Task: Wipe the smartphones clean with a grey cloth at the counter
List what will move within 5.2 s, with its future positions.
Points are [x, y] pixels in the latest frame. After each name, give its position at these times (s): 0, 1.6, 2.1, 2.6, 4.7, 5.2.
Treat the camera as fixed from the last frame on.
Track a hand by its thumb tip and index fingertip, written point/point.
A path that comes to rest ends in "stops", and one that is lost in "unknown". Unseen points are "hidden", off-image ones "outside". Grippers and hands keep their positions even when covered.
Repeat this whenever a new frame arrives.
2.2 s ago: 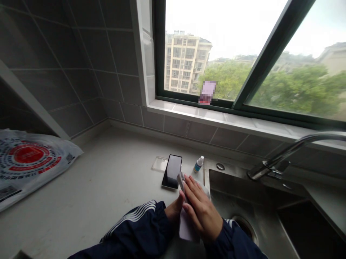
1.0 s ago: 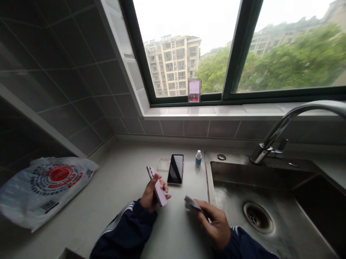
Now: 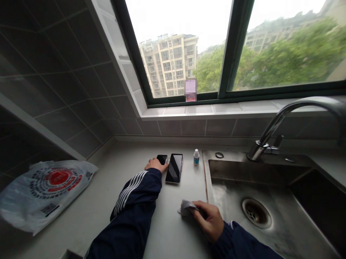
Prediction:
white smartphone: [174, 168] [179, 166] [182, 170] [186, 187] [194, 198] [194, 200]
grey cloth: [187, 209] [191, 207] [196, 202] [210, 198] [194, 194] [194, 194]
left hand: [168, 163]/[156, 161] [185, 173]/[173, 156] [184, 166]/[186, 165] [176, 171]/[192, 175] [183, 176]/[201, 182] [185, 178]/[201, 185]
right hand: [192, 209]/[187, 207] [196, 201]/[191, 201] [202, 194]/[199, 195] [214, 182]/[207, 182] [200, 208]/[192, 199] [194, 207]/[187, 195]

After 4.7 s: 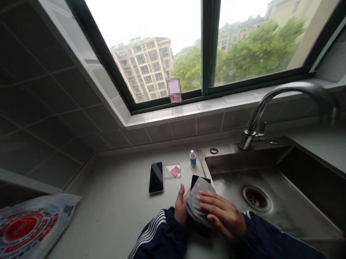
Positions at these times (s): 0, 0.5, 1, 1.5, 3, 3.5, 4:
grey cloth: [201, 201] [200, 201] [200, 201] [202, 200] [197, 214] [200, 203] [197, 220]
left hand: [184, 183]/[204, 184] [186, 185]/[205, 188] [186, 187]/[203, 186] [186, 187]/[204, 184] [177, 181]/[203, 183] [184, 184]/[205, 184] [176, 181]/[204, 183]
right hand: [210, 216]/[199, 207] [202, 216]/[193, 204] [200, 217]/[194, 193] [201, 212]/[196, 189] [199, 240]/[187, 222] [201, 216]/[194, 194] [200, 254]/[186, 231]

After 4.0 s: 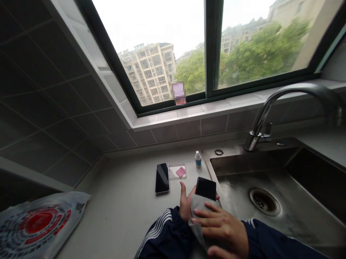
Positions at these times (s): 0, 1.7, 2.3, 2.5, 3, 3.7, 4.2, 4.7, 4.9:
white smartphone: [204, 207] [206, 216] [206, 209] [204, 208] [203, 207] [204, 209] [204, 214] stops
grey cloth: [203, 219] [209, 198] [203, 214] [202, 217] [200, 220] [201, 216] [205, 204] [207, 200] [207, 200]
left hand: [181, 181]/[209, 184] [190, 184]/[211, 183] [186, 183]/[215, 190] [183, 182]/[210, 183] [181, 184]/[206, 184] [182, 183]/[206, 181] [188, 185]/[211, 185] [191, 185]/[208, 181] [188, 184]/[206, 180]
right hand: [208, 252]/[193, 229] [212, 202]/[205, 186] [205, 250]/[193, 219] outside/[192, 227] outside/[193, 237] [209, 245]/[194, 224] [209, 211]/[201, 192] [210, 205]/[204, 186] [211, 205]/[204, 186]

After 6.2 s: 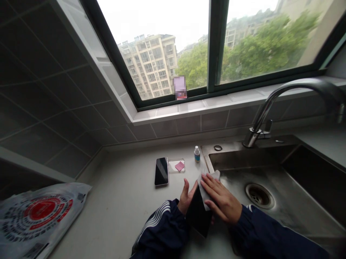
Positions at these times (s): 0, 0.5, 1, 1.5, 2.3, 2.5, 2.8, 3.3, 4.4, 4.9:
white smartphone: [201, 207] [200, 201] [199, 203] [199, 200] [199, 202] [200, 200] [199, 201] hidden [200, 201] [200, 205]
grey cloth: [209, 189] [199, 209] [205, 194] [197, 207] [203, 199] [195, 210] [201, 199] [197, 206] [194, 210] [205, 198]
right hand: [207, 200]/[201, 182] [201, 247]/[187, 218] [204, 211]/[196, 191] outside/[191, 224] [202, 225]/[194, 197] outside/[188, 225] [205, 218]/[195, 200] [203, 254]/[189, 217] [204, 253]/[189, 224] [204, 208]/[197, 188]

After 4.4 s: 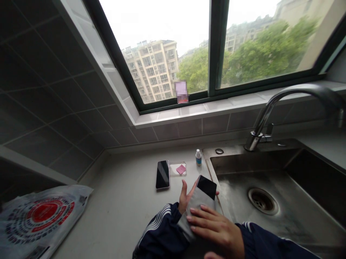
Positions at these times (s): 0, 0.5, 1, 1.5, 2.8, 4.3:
grey cloth: [196, 214] [207, 201] [203, 210] [203, 204] stops
right hand: [207, 258]/[191, 228] [206, 212]/[199, 192] [203, 246]/[191, 212] [206, 222]/[195, 203] [204, 221]/[196, 198] [211, 225]/[198, 207]

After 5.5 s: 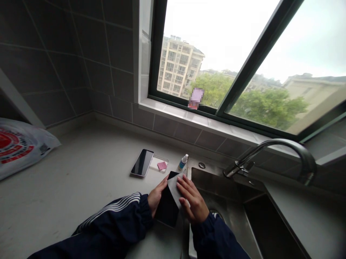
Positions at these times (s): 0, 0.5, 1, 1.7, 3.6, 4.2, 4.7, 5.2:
white smartphone: [170, 200] [169, 204] [167, 208] [166, 200] hidden [167, 201] [169, 211] [168, 204]
grey cloth: [177, 189] [165, 216] [176, 203] [174, 196] [164, 211] [166, 209] [174, 197] [168, 200]
right hand: [180, 201]/[175, 185] [165, 256]/[164, 214] [166, 236]/[168, 200] [162, 243]/[160, 210] [169, 226]/[164, 209] [167, 230]/[165, 206] [175, 213]/[176, 191] [175, 221]/[173, 198]

